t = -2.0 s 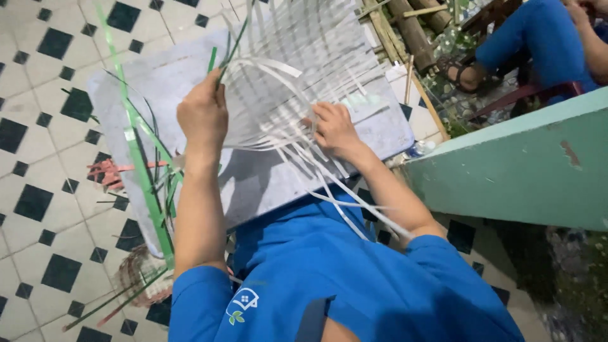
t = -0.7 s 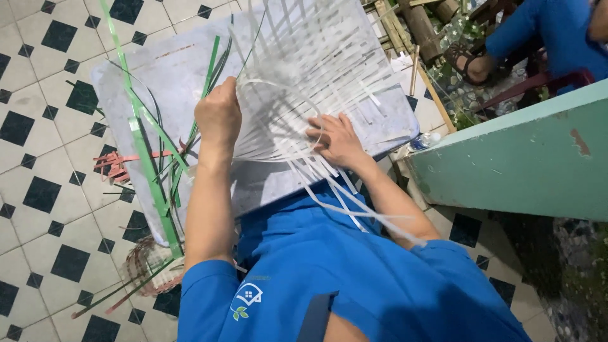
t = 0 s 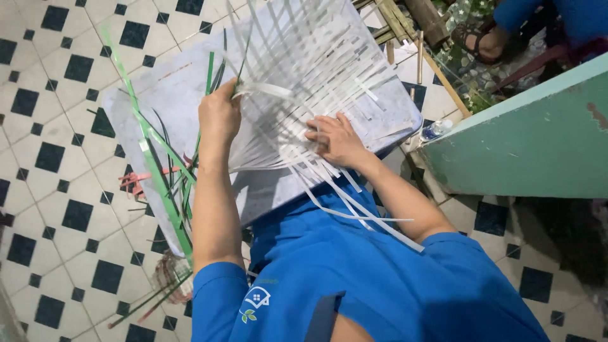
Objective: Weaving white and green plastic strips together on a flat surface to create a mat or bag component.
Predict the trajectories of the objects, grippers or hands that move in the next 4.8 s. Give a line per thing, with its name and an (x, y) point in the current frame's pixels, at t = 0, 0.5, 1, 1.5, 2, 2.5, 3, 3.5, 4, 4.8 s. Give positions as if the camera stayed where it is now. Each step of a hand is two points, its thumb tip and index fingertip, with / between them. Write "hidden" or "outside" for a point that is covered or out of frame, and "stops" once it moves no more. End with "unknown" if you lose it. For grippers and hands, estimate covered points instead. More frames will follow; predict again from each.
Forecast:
white woven plastic strip panel: (299, 90) (296, 95) (306, 113) (306, 116) (312, 130) (315, 150) (316, 141) (316, 145) (324, 139) (328, 129)
long green plastic strip: (241, 68) (242, 58) (265, 68) (262, 75) (252, 98) (263, 116) (263, 109) (263, 117) (264, 116) (268, 105)
left hand: (240, 97)/(237, 81) (232, 85)/(234, 71) (256, 93)/(263, 77) (253, 94)/(258, 76) (250, 116)/(251, 98) (262, 134)/(259, 120) (254, 123)/(260, 109) (259, 126)/(248, 103) (320, 148)/(325, 132) (341, 113)/(334, 85)
right hand: (310, 152)/(306, 138) (312, 154)/(307, 146) (308, 65)/(301, 43) (297, 33)/(285, 17) (304, 37)/(298, 25) (318, 66)/(313, 71) (315, 67)/(307, 77) (315, 73)/(308, 77) (323, 67)/(314, 61) (337, 34)/(330, 36)

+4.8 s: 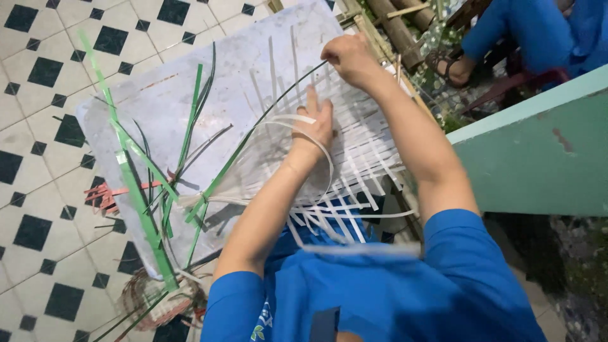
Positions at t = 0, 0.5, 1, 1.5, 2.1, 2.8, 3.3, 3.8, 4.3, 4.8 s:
left hand: (331, 132)/(325, 105) (307, 121)/(316, 93) (310, 122)/(318, 95) (312, 117)/(320, 92) (314, 114)/(323, 87) (315, 116)/(322, 90) (310, 120)/(317, 97) (311, 118)/(324, 89) (314, 115)/(332, 86) (313, 115)/(329, 90)
right hand: (330, 57)/(322, 58) (326, 63)/(320, 63) (325, 65)/(325, 67) (338, 73)/(341, 79) (338, 71)/(339, 80) (338, 83)/(340, 87) (339, 84)/(341, 90) (348, 82)/(347, 84) (353, 83)/(346, 57) (346, 82)/(357, 74)

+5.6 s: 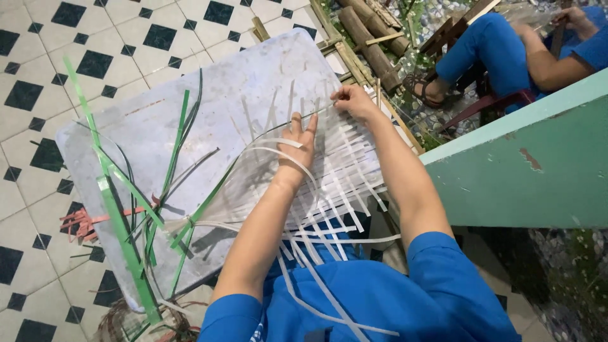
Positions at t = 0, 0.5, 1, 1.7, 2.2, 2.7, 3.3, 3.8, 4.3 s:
left hand: (304, 136)/(314, 116) (304, 141)/(314, 116) (303, 140)/(313, 115) (305, 150)/(312, 119) (304, 146)/(313, 118) (309, 154)/(312, 119) (310, 156)/(312, 122) (313, 157)/(316, 123) (316, 158)/(317, 119)
right hand: (334, 109)/(329, 99) (335, 106)/(337, 98) (336, 104)/(340, 99) (336, 108)/(344, 102) (341, 106)/(352, 102) (343, 112)/(340, 98) (342, 112)/(336, 107) (342, 105)/(335, 100) (336, 107)/(331, 105)

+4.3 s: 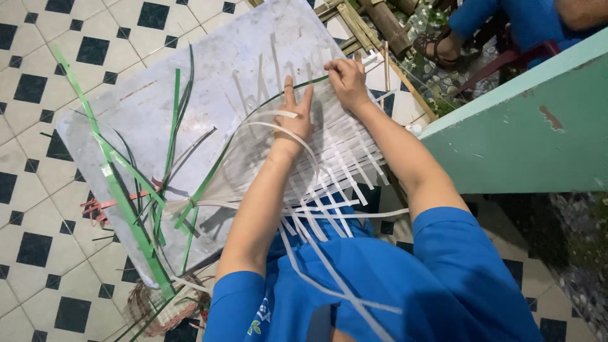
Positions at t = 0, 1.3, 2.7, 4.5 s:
left hand: (313, 127)/(310, 86) (300, 105)/(305, 86) (313, 109)/(317, 94) (222, 146)/(209, 130)
right hand: (330, 71)/(326, 70) (335, 63)/(334, 70) (341, 60)/(341, 60) unknown

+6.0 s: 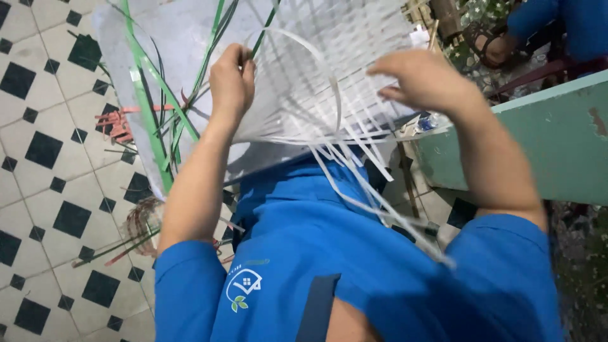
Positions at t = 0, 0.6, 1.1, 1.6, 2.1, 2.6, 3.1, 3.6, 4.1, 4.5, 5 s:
white woven plastic strip panel: (328, 66) (372, 34) (340, 44) (326, 37) (353, 42) (357, 35) (363, 46) (325, 59) (325, 53) (313, 59) (303, 48)
long green plastic strip: (261, 36) (313, 76) (307, 103) (303, 103) (315, 99) (319, 93) (343, 91) (338, 124) (333, 129) (336, 127) (336, 121)
short green plastic strip: (208, 153) (208, 153) (208, 153) (208, 153) (213, 139) (189, 86) (187, 99) (186, 112) (184, 126) stops
left hand: (247, 64)/(248, 63) (326, 83)/(315, 76) (344, 109)/(323, 102) (332, 137)/(325, 118) (215, 160)/(198, 138) (178, 107)/(182, 97) (215, 106)/(223, 104) (216, 102)/(219, 95) (310, 134)/(315, 117) (290, 119)/(303, 102) (285, 128)/(291, 103)
right hand: (381, 90)/(371, 66) (415, 110)/(415, 85) (337, 109)/(335, 96) (325, 108)/(324, 91) (338, 101)/(340, 89) (344, 104)/(342, 89) (366, 93)/(369, 100) (356, 114)/(350, 111) (356, 122)/(349, 104) (352, 122)/(350, 114) (351, 97)/(356, 89)

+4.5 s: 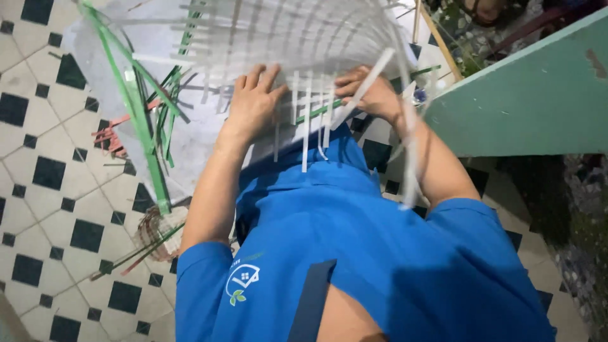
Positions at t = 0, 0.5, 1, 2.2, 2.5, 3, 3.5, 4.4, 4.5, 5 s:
white woven plastic strip panel: (290, 43) (280, 33) (284, 35) (277, 30) (281, 30) (272, 36) (272, 34) (278, 39) stops
long green plastic strip: (323, 110) (324, 104) (334, 101) (324, 101) (327, 98) (323, 101) stops
left hand: (275, 108)/(286, 89) (272, 118)/(275, 92) (258, 95)/(264, 99) (258, 92)/(262, 93) (255, 87)/(258, 93) (220, 98)/(227, 85) (235, 98)/(231, 83) (222, 111)/(211, 92) (219, 106)/(209, 91) (201, 85)/(208, 70)
right hand: (339, 103)/(336, 95) (337, 77)/(341, 69) (333, 67)/(346, 72) (318, 90)/(311, 68) (323, 84)/(315, 85) (315, 91)/(312, 80) (310, 86)/(315, 84) (313, 85)/(317, 85) (317, 86)/(311, 77) (311, 86)/(310, 82)

